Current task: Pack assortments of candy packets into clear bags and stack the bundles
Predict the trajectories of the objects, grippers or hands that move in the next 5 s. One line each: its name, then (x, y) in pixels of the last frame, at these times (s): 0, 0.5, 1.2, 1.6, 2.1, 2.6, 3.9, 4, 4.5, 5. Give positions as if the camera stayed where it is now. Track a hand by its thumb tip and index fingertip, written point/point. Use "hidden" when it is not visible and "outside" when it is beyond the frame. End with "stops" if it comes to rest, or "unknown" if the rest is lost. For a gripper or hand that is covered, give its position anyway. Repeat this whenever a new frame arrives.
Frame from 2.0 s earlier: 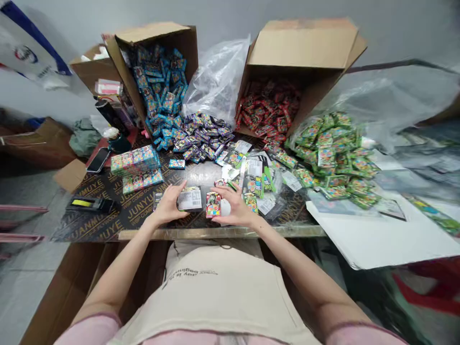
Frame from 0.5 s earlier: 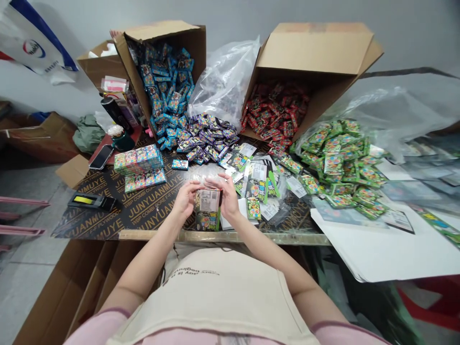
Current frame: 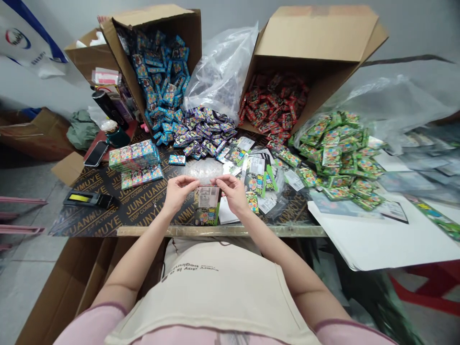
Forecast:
clear bag with printed label: (207, 203) (210, 216) (208, 211) (214, 213) (214, 205) (212, 211) (205, 202) (205, 200) (207, 202) (201, 181)
red candy packet: (206, 190) (210, 213) (210, 203) (217, 205) (214, 202) (215, 213) hidden hidden hidden hidden
green candy packet: hidden hidden hidden hidden (227, 181) (233, 196) (233, 194) (233, 195) (231, 201) (208, 169)
left hand: (200, 182)/(198, 182) (205, 219)/(204, 216) (204, 200)/(207, 196) (210, 195)/(208, 192) (217, 182)/(216, 187) (212, 197)/(217, 196) (213, 217)/(211, 189) (212, 214)/(210, 187) (208, 217)/(208, 188) (212, 199)/(192, 166)
right hand: (215, 180)/(216, 180) (221, 219)/(221, 211) (237, 174)/(231, 174) (286, 159)/(292, 149) (223, 190)/(219, 172) (240, 211)/(220, 182) (227, 208)/(229, 182) (228, 210)/(229, 184) (227, 221)/(221, 190) (228, 183)/(231, 161)

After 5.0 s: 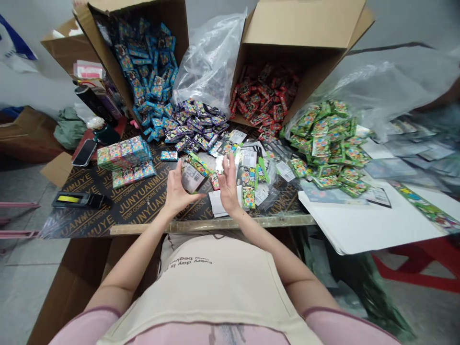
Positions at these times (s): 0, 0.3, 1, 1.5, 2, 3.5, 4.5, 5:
clear bag with printed label: (193, 175) (197, 194) (196, 197) (197, 199) (197, 200) (195, 201) (169, 194) (174, 189)
green candy packet: (199, 163) (194, 178) (196, 180) (197, 182) hidden hidden hidden hidden
left hand: (204, 193)/(182, 161) (182, 178)/(189, 175) (190, 178)/(188, 178) (192, 181)/(190, 183) (193, 184)/(201, 182) (193, 188)/(191, 188) (179, 211)/(189, 190) (180, 184)/(177, 178)
right hand: (218, 176)/(221, 154) (200, 168)/(206, 160) (206, 175)/(202, 175) (200, 177)/(201, 179) (225, 187)/(226, 186) (193, 180)/(199, 182) (228, 193)/(229, 192) (226, 191)/(227, 195)

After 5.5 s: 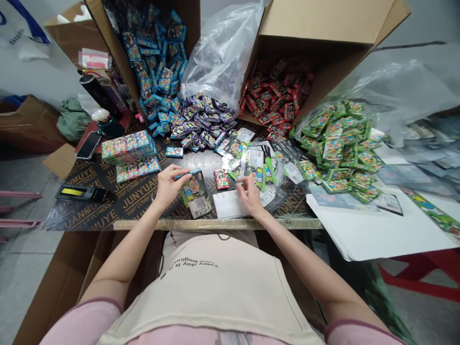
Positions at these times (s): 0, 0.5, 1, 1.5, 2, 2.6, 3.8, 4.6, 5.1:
clear bag with printed label: (195, 195) (205, 199) (204, 199) (204, 200) (203, 200) (140, 170) (138, 166) stops
left hand: (191, 175)/(192, 172) (207, 182)/(206, 181) (205, 184)/(206, 183) (201, 183)/(199, 184) (205, 182)/(199, 183) (153, 176)/(159, 169) (188, 190)/(188, 181) (189, 189)/(187, 179) (215, 205)/(209, 170)
right hand: (235, 185)/(235, 181) (213, 178)/(218, 157) (218, 178)/(215, 165) (201, 178)/(206, 181) (200, 177)/(204, 173) (240, 175)/(241, 168) (245, 169)/(256, 154) (230, 147)/(233, 141) (228, 161)/(221, 174)

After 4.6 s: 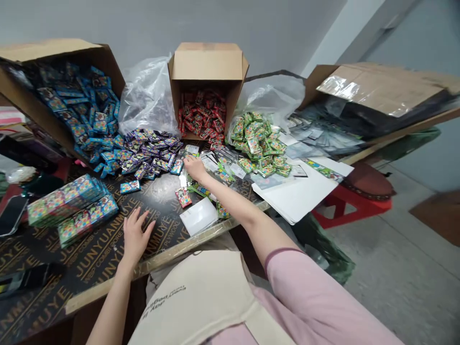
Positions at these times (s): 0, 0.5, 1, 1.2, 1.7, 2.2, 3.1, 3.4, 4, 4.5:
clear bag with printed label: hidden (165, 223) (155, 236) (159, 235) (160, 227) (151, 216) (163, 222) (163, 224) (165, 226) (165, 227)
left hand: (152, 220)/(148, 210) (174, 227)/(162, 195) (158, 227)/(169, 205) (163, 225)/(170, 212) (159, 219)/(164, 220) (145, 211)/(149, 213) (139, 213)/(157, 207) (146, 206)/(155, 203) (154, 220)/(156, 215) (154, 217)/(154, 221)
right hand: (180, 167)/(181, 162) (170, 183)/(170, 195) (161, 213)/(170, 207) (162, 218)/(163, 209) (159, 207)/(162, 206) (159, 232)/(159, 225) (171, 189)/(164, 204) (165, 198)/(166, 198) (168, 209)/(165, 206) (165, 211)/(163, 211)

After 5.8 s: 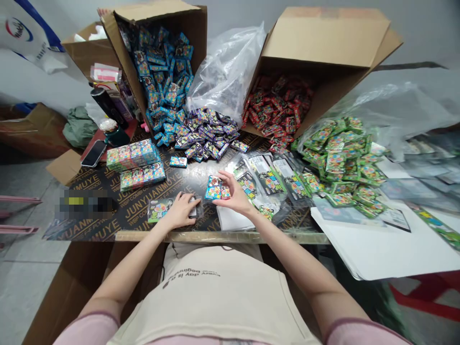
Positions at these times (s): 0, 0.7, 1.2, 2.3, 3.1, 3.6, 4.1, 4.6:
blue candy packet: (216, 189) (210, 211) (211, 206) hidden hidden hidden hidden hidden
left hand: (194, 220)/(201, 201) (197, 212)/(195, 180) (192, 223)/(191, 193) (190, 218)/(190, 193) (199, 192)/(198, 197) (187, 220)/(187, 190) (189, 217)/(182, 185) (191, 218)/(185, 188)
right hand: (213, 201)/(218, 172) (211, 221)/(202, 198) (211, 217)/(208, 194) (209, 155)/(211, 141) (204, 213)/(199, 185) (206, 215)/(204, 192) (199, 219)/(197, 196) (225, 199)/(218, 178)

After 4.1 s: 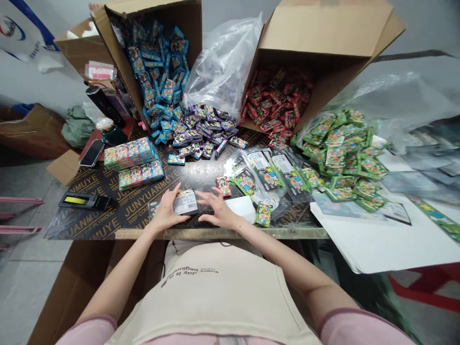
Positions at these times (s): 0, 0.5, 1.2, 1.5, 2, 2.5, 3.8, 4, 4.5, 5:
red candy packet: (224, 187) (219, 186) (208, 203) (203, 192) hidden hidden hidden hidden hidden hidden
green candy packet: hidden hidden hidden hidden hidden (311, 175) (208, 203) (206, 201) hidden hidden
left hand: (188, 214)/(180, 183) (189, 215)/(183, 186) (193, 217)/(191, 184) (192, 208)/(181, 178) (193, 210)/(190, 190) (193, 210)/(191, 193) (188, 217)/(185, 185) (189, 217)/(185, 183) (187, 211)/(184, 186) (188, 199)/(169, 171)
right hand: (197, 216)/(194, 194) (223, 196)/(216, 175) (212, 213)/(198, 189) (205, 206)/(201, 180) (251, 194)/(258, 176) (310, 176)/(319, 170) (208, 215)/(203, 190) (205, 216)/(204, 186) (257, 219)/(254, 194) (257, 220)/(255, 196)

